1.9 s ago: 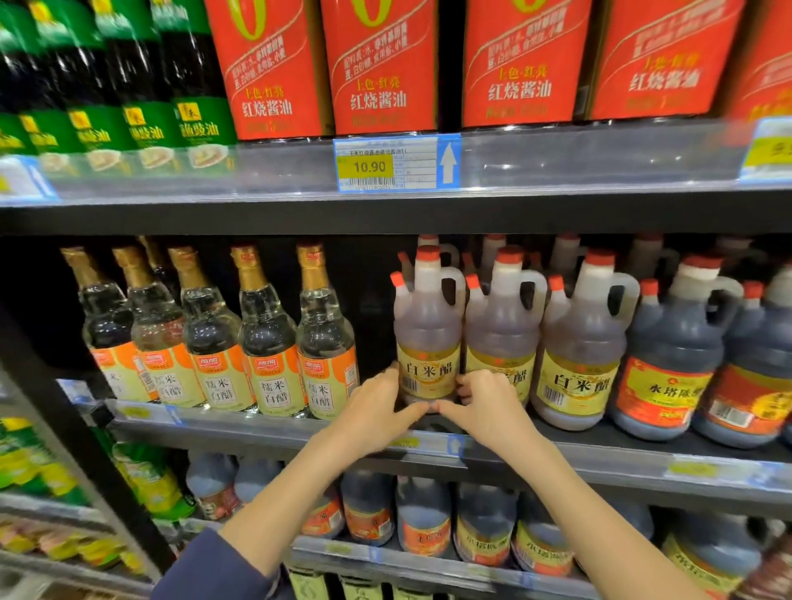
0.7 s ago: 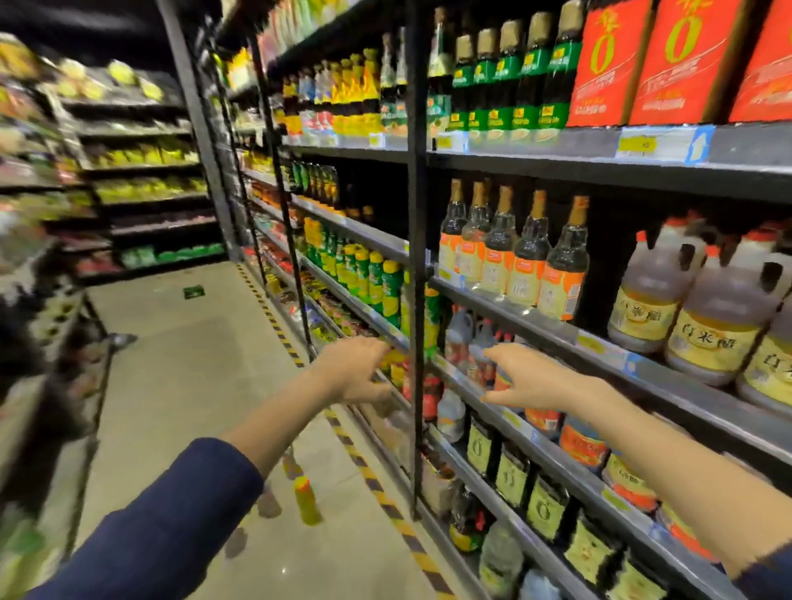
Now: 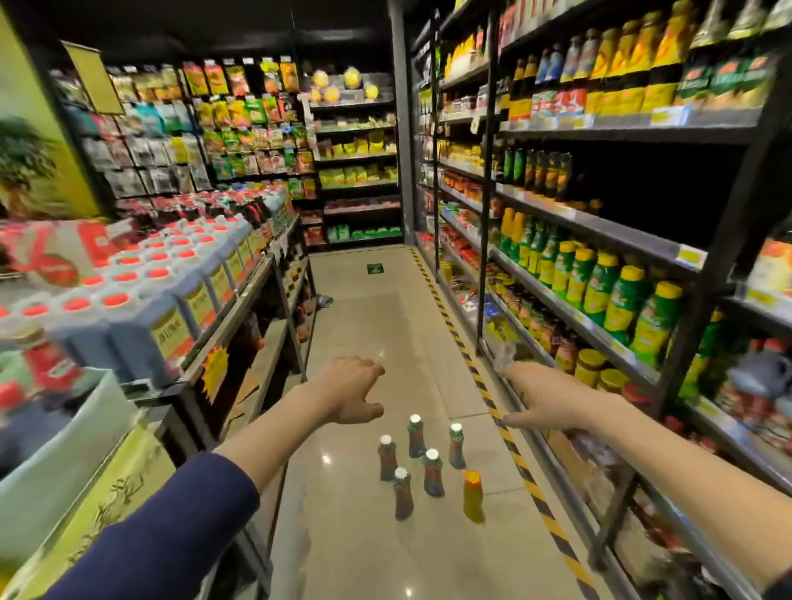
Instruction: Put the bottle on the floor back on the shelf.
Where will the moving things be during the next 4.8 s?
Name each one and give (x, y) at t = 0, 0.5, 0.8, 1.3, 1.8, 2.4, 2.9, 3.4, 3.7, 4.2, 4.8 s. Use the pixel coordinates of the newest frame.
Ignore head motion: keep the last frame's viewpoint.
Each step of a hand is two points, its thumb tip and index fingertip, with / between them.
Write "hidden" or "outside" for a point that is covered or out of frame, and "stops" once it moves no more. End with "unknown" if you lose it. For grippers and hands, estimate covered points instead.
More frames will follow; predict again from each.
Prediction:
yellow squeeze bottle with orange cap: (473, 496) (473, 496) (473, 496) (473, 496) (473, 496) (473, 496) (473, 496) (472, 493) (472, 492) (476, 498) (492, 453)
green checkered oyster sauce bottle: (402, 494) (402, 494) (402, 494) (402, 494) (402, 494) (402, 494) (402, 494) (401, 492) (404, 483) (415, 463) (427, 425)
left hand: (386, 402)/(383, 363) (360, 402)/(358, 369) (376, 395)/(373, 369) (396, 388)/(391, 374) (397, 381)/(395, 376) (399, 423)/(394, 413) (415, 473)/(401, 459) (409, 481)/(398, 472) (412, 462)/(402, 457) (417, 441)/(409, 437) (429, 398)/(419, 398)
right hand: (491, 417)/(490, 365) (448, 409)/(447, 366) (460, 396)/(461, 373) (469, 387)/(469, 365) (458, 384)/(465, 370) (464, 415)/(471, 401) (468, 459)/(478, 447) (463, 466)/(478, 467) (463, 482)/(471, 469) (466, 484)/(478, 476) (484, 426)/(500, 432)

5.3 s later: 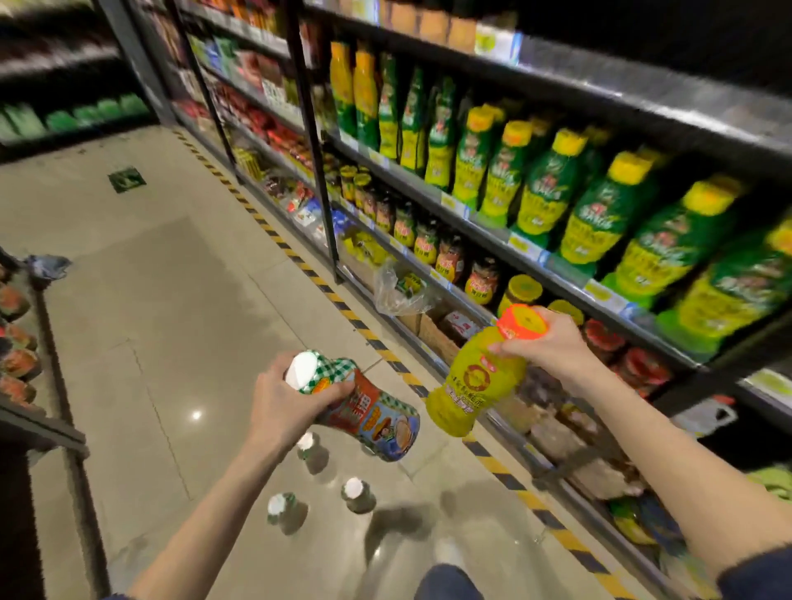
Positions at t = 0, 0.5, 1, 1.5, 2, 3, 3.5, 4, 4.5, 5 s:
yellow squeeze bottle with orange cap: (480, 372) (702, 178) outside outside outside outside outside outside outside outside
green checkered oyster sauce bottle: (359, 407) (490, 254) (653, 138) (710, 98) (705, 105) (686, 117) (687, 114) (717, 85) outside outside
left hand: (349, 385)/(320, 368) (501, 227)/(463, 197) (671, 102)/(639, 39) (732, 69)/(730, 15) (723, 83)/(734, 31) (708, 101)/(713, 66) (706, 94)/(703, 75) (729, 77)/(752, 20) outside outside
right hand: (481, 352)/(500, 331) (733, 128)/(782, 95) outside outside outside outside outside outside (743, 48)/outside (772, 34)/outside

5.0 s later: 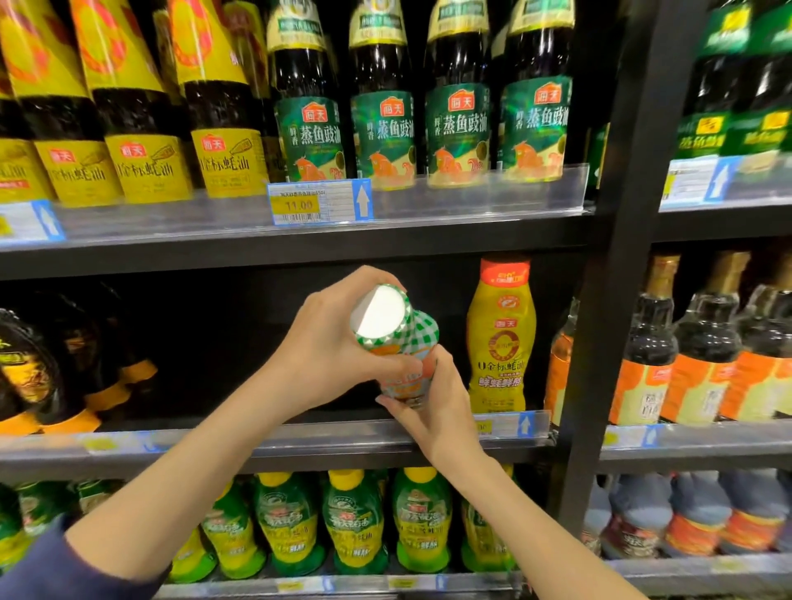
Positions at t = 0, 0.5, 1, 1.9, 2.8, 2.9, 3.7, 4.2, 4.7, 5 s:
green checkered oyster sauce bottle: (398, 346) (417, 335) (429, 338) (433, 339) (424, 335) (422, 342) stops
left hand: (428, 364)/(412, 298) (433, 325)/(429, 285) (447, 308)/(441, 283) (416, 397)/(406, 353) (409, 400)/(387, 355) (394, 411)/(371, 362) outside unknown
right hand: (376, 393)/(413, 349) (389, 386)/(435, 349) (396, 376)/(447, 352) (426, 394)/(456, 348) (429, 391)/(460, 346) (434, 392)/(462, 352) outside unknown

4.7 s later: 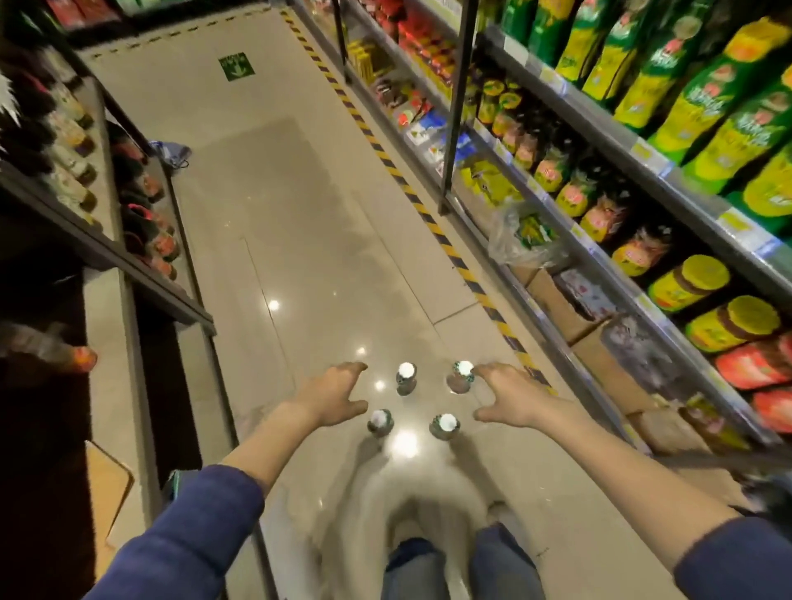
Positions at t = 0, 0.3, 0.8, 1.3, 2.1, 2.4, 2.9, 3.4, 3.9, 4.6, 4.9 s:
green checkered oyster sauce bottle: (380, 423) (380, 423) (380, 423) (384, 418) (384, 405) (385, 403) (407, 372) (528, 283) outside outside outside
green checkered oyster sauce bottle: (444, 426) (444, 426) (444, 426) (442, 425) (444, 422) (453, 411) (497, 384) (665, 322) outside outside outside
left hand: (366, 401)/(362, 361) (368, 414)/(360, 380) (383, 433)/(371, 408) (394, 423)/(380, 412) (374, 399)/(372, 396) (378, 396)/(372, 394) (396, 359)/(390, 356) (532, 228)/(506, 228) outside outside outside
right hand: (471, 413)/(474, 373) (465, 427)/(466, 394) (457, 422)/(463, 405) (443, 438)/(445, 412) (440, 433)/(445, 415) (448, 416)/(457, 401) (497, 382)/(509, 367) (699, 291)/(711, 283) outside unknown

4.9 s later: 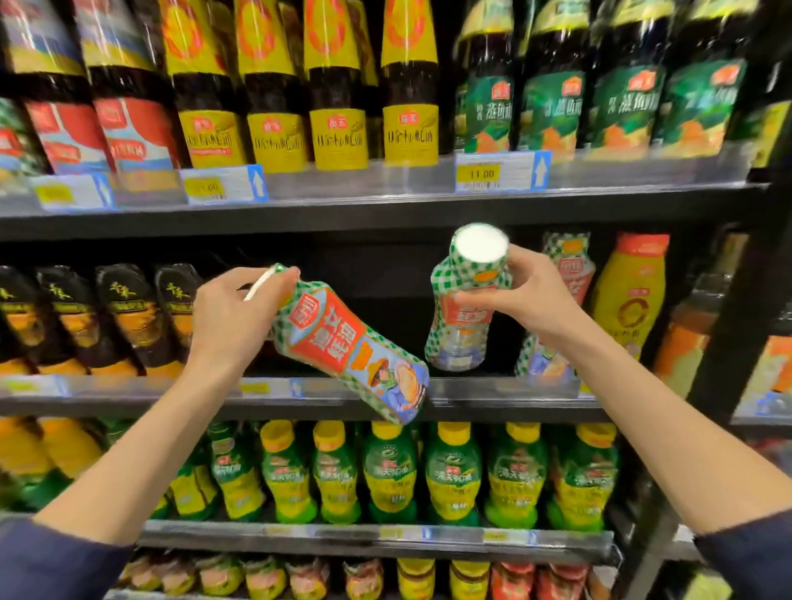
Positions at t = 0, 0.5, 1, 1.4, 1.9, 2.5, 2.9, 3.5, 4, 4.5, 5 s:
green checkered oyster sauce bottle: (346, 344) (354, 318) (365, 308) (387, 309) (403, 308) (399, 310) (411, 308) stops
green checkered oyster sauce bottle: (467, 299) (465, 306) (464, 304) (464, 307) (466, 305) (468, 306) (483, 304) stops
left hand: (291, 262)/(289, 271) (288, 257)/(293, 268) (344, 251)/(338, 248) (391, 239)/(376, 230) (416, 264)/(399, 250) (425, 334)/(379, 302) (434, 334)/(387, 299) (440, 339)/(395, 288) (437, 343)/(391, 289) (432, 361)/(375, 310) outside/(272, 569)
right hand: (455, 298)/(457, 253) (455, 292)/(456, 267) (458, 281)/(470, 260) (455, 277)/(473, 260) (447, 309)/(486, 269) (441, 330)/(492, 298) (454, 333)/(504, 308) (455, 345)/(500, 296) (461, 341)/(505, 296) (478, 356)/(506, 308) (427, 552)/(401, 457)

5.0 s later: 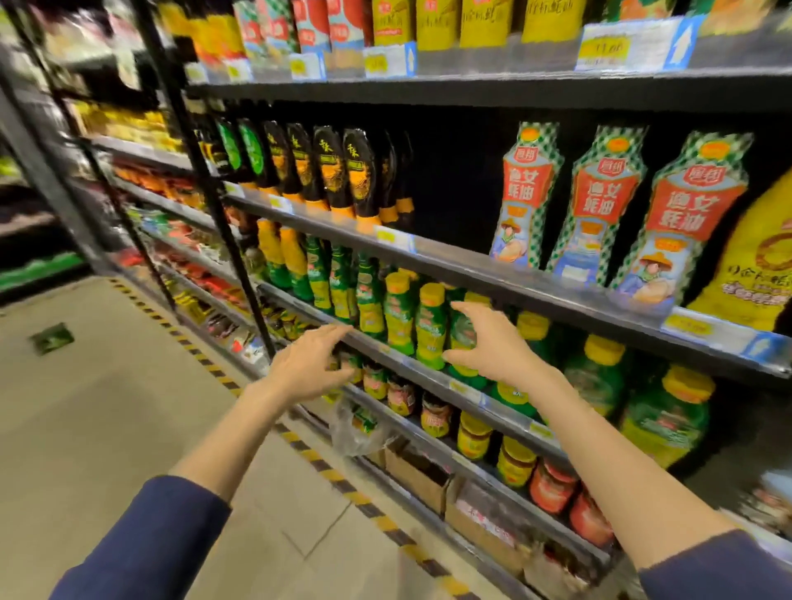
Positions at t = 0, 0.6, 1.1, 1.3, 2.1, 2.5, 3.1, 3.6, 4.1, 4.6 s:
green checkered oyster sauce bottle: hidden outside outside outside outside outside outside outside outside (115, 581)
green checkered oyster sauce bottle: hidden outside outside outside outside outside outside outside (320, 576) (301, 531)
left hand: (357, 365)/(353, 320) outside/(108, 521) outside outside outside outside outside outside outside/(181, 576) (146, 557)/(128, 492)
right hand: (439, 352)/(451, 297) (252, 525)/(256, 452) outside/(230, 568) outside/(258, 582) outside outside outside outside/(351, 591) (319, 560)/(343, 535) (289, 497)/(342, 458)

